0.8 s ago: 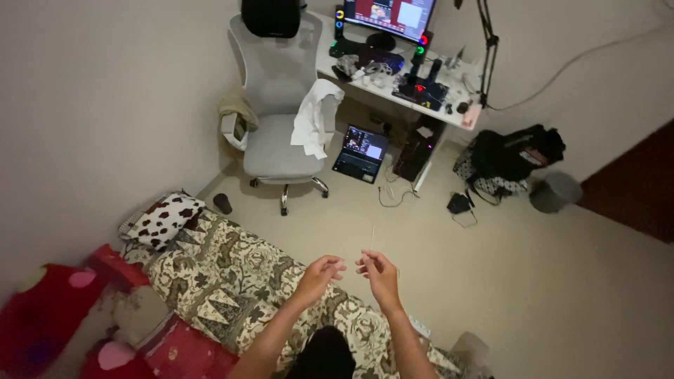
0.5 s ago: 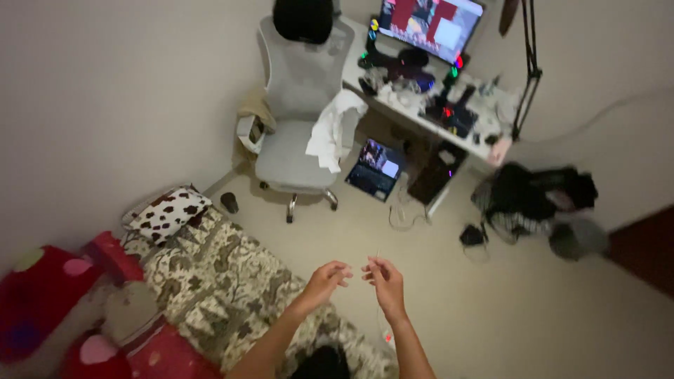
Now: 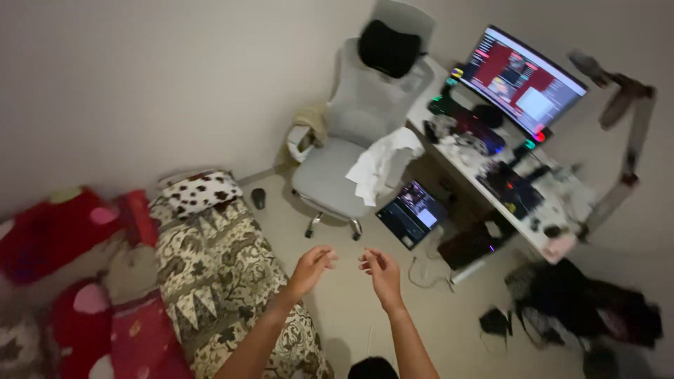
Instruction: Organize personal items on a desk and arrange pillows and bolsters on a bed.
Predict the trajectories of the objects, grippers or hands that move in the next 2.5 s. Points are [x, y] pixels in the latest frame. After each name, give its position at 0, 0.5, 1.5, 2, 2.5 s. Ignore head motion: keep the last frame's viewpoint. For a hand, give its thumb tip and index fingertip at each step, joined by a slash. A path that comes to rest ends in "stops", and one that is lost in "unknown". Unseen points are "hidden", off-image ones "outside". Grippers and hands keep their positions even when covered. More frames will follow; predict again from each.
left hand: [330, 256]/[333, 252] [285, 219]/[286, 221] [251, 334]/[246, 333] outside outside
right hand: [369, 253]/[364, 249] [321, 202]/[316, 203] [245, 265]/[238, 272] outside outside

